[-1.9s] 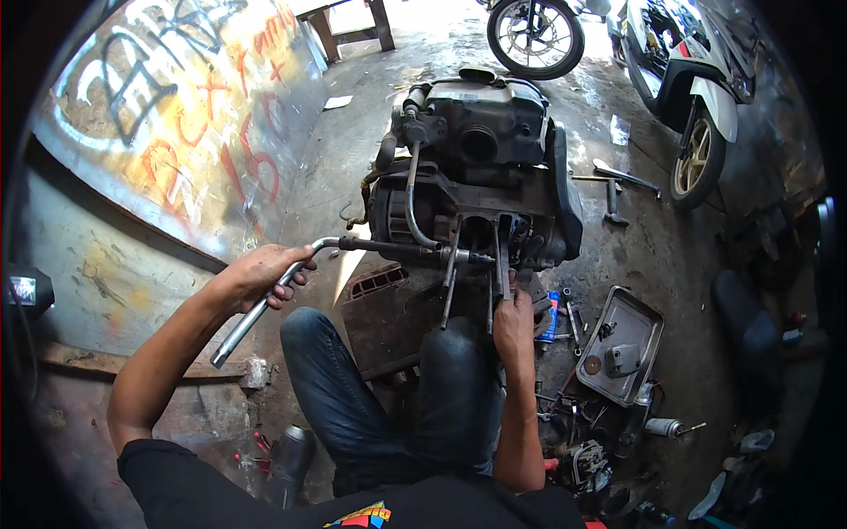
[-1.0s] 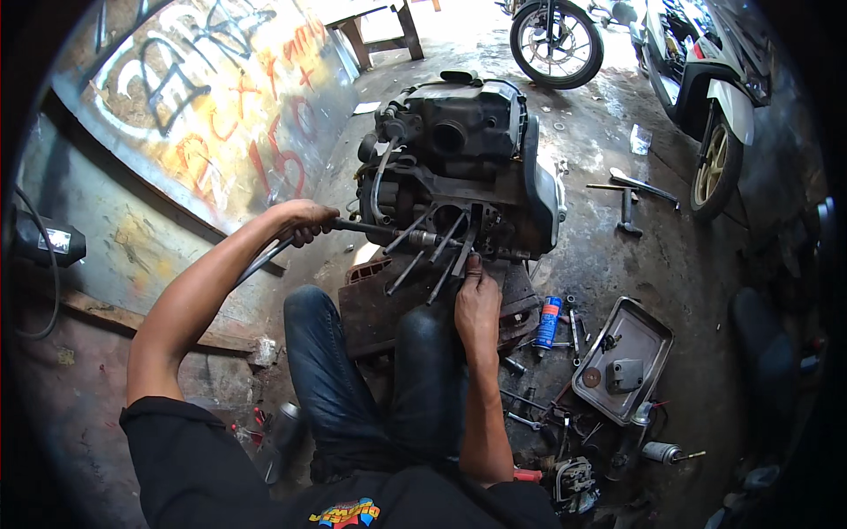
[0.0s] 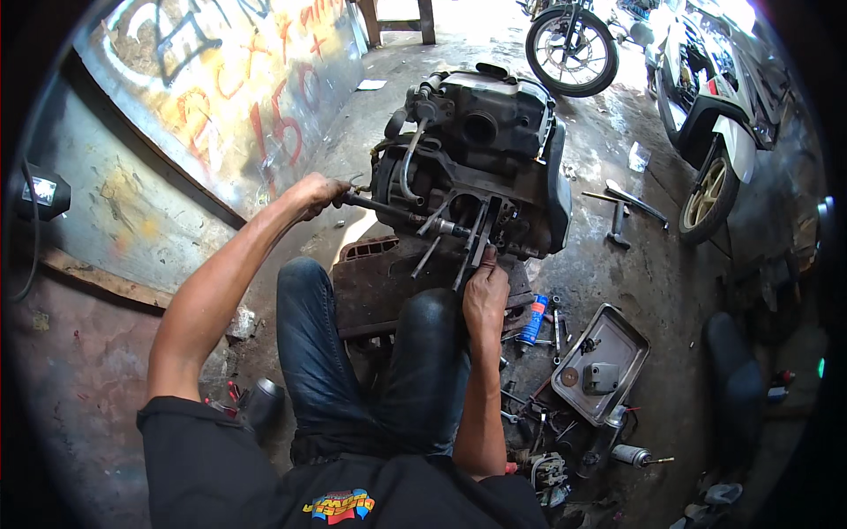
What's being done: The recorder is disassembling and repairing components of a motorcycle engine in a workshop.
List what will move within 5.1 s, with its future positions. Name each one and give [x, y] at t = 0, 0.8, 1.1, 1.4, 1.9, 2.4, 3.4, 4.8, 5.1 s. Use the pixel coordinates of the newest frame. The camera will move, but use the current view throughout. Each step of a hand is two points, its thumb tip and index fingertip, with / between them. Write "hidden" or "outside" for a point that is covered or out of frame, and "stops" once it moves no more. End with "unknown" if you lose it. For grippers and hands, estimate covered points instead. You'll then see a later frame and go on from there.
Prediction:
left hand: [346, 184]/[333, 203] [350, 186]/[340, 209] [353, 184]/[346, 205] [351, 184]/[347, 203] [349, 183]/[350, 199] [354, 190]/[353, 205] [337, 180]/[331, 201] [348, 190]/[329, 215] [347, 185]/[326, 208]
right hand: [492, 244]/[476, 274] [495, 253]/[481, 277] [494, 260]/[490, 280] [499, 271]/[495, 281] [503, 273]/[493, 287] [506, 286]/[511, 275] [493, 255]/[477, 278] [493, 248]/[475, 273] [492, 245]/[473, 276]

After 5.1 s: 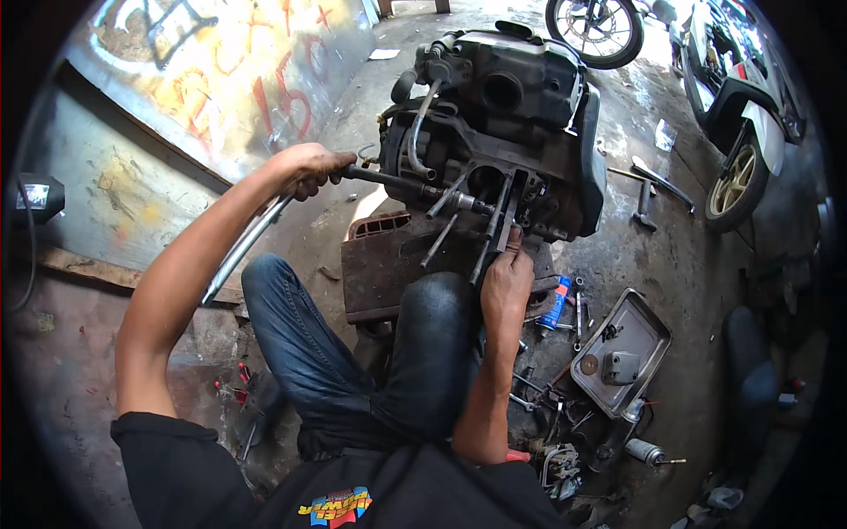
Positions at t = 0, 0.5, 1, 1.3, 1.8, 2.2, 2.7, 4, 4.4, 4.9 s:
L-shaped socket wrench with black extension: [357, 173] [359, 177] [368, 170] [373, 170] [378, 175] [376, 181] [371, 188] [354, 175] [349, 172] [368, 182]
left hand: [354, 157]/[331, 182] [360, 160]/[335, 181] [364, 151]/[340, 176] [362, 153]/[342, 176] [364, 158]/[353, 178] [361, 158]/[357, 174] [356, 157]/[355, 179] [340, 159]/[337, 181] [338, 150]/[334, 177] [359, 158]/[346, 187]
right hand: [515, 224]/[494, 257] [517, 226]/[496, 255] [516, 221]/[497, 256] [516, 224]/[501, 249] [522, 236]/[514, 255] [523, 260]/[520, 268] [534, 257]/[531, 259] [516, 236]/[497, 260] stops

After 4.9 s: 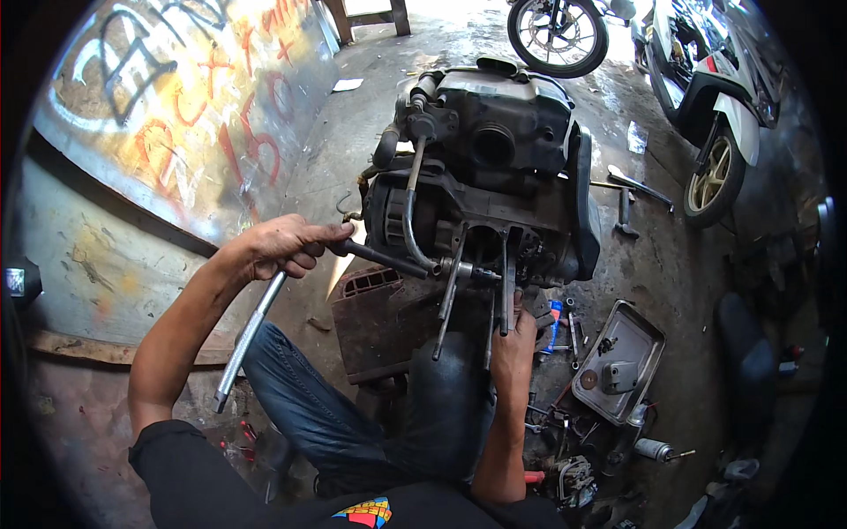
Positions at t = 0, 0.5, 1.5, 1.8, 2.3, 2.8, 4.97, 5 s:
left hand: [343, 224]/[332, 254] [330, 219]/[319, 246] [340, 225]/[320, 252] [342, 222]/[323, 250] [347, 223]/[328, 256] [335, 214]/[323, 244] [308, 221]/[327, 228] [309, 221]/[329, 228]
right hand: [514, 291]/[491, 313] [516, 294]/[496, 313] [514, 295]/[498, 309] [513, 293]/[498, 306] [510, 293]/[501, 304] [511, 282]/[491, 301] [531, 303]/[527, 305] [530, 304]/[529, 303]

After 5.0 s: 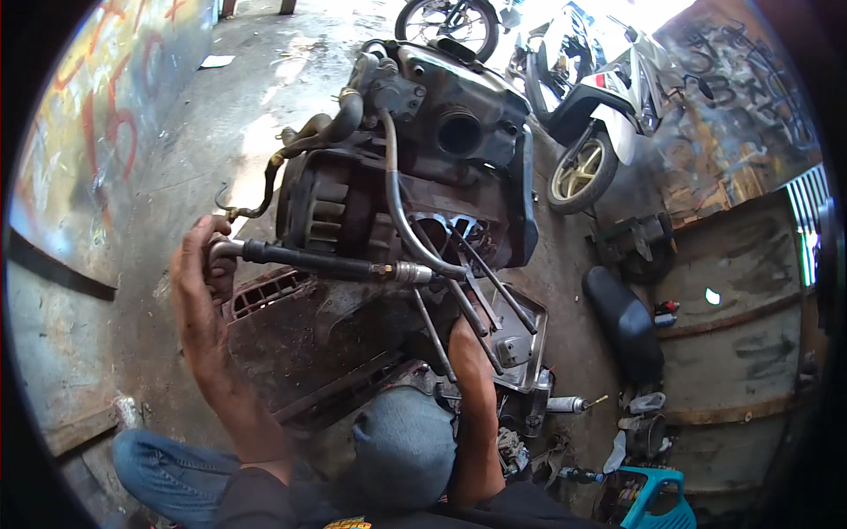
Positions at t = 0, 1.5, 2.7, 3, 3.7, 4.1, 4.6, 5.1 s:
L-shaped socket wrench with black extension: [258, 253] [246, 256] [237, 249] [243, 249] [256, 241] [262, 241] [256, 240] [255, 239]
blue aerosol spray can: [445, 314] [445, 314] [441, 309] [471, 336] [534, 355] [515, 325] [508, 308] [511, 315]
left hand: [197, 218]/[220, 227] [226, 233]/[232, 241] [204, 230]/[227, 234] [214, 228]/[239, 233] [223, 226]/[249, 222] stops
right hand: [463, 297]/[453, 296] [443, 321]/[453, 299] [441, 333]/[429, 323] [461, 339]/[469, 315] [496, 353]/[530, 318] [490, 333]/[494, 299] [487, 324]/[490, 286] [486, 332]/[495, 287]

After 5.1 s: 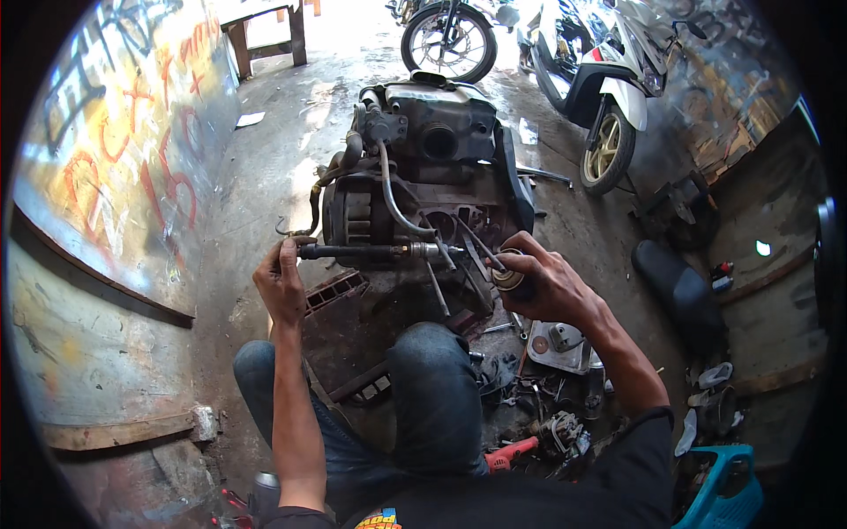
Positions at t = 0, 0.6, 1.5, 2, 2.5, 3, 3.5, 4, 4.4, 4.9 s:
blue aerosol spray can: [513, 278] [516, 281] [517, 281] [515, 281] [517, 282] [517, 284] [517, 285] [553, 334] [511, 352] [510, 324]
left hand: [283, 242]/[302, 241] [284, 242]/[301, 241] [284, 241]/[302, 241] [283, 242]/[301, 241] [284, 241]/[303, 239] [284, 241]/[302, 241] [284, 241]/[303, 241] [283, 240]/[302, 240] [279, 238]/[296, 243] [301, 238]/[309, 246]
right hand: [502, 300]/[491, 255] [502, 302]/[494, 258] [503, 301]/[496, 257] [501, 301]/[496, 258] [502, 301]/[496, 257] [502, 302]/[496, 256] [501, 303]/[498, 257] [550, 320]/[584, 298] [509, 341]/[531, 324] [498, 370]/[509, 349]

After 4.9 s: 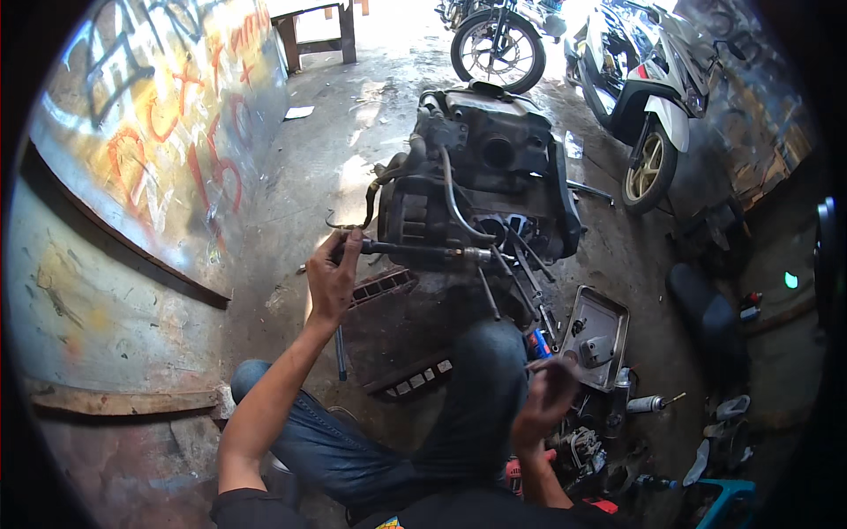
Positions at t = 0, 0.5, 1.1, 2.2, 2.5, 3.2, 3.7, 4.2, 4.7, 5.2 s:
L-shaped socket wrench with black extension: [372, 246] [380, 262] [381, 251] [368, 251] [363, 252] [373, 254] [368, 252] [373, 254] [367, 253] [359, 247]
left hand: [355, 232]/[361, 240] [365, 238]/[365, 250] [406, 223]/[413, 221] [402, 194]/[408, 160] [399, 195]/[407, 161] [404, 197]/[411, 166] [405, 196]/[411, 164] [410, 196]/[416, 167] stops
right hand: [531, 377]/[545, 358] [337, 352]/[347, 339] [334, 316]/[336, 329] [330, 308]/[337, 308] [328, 306]/[341, 297] [333, 314]/[342, 307] [333, 322]/[339, 316] [334, 334]/[344, 340] [313, 326]/[313, 336] [313, 317]/[305, 327]

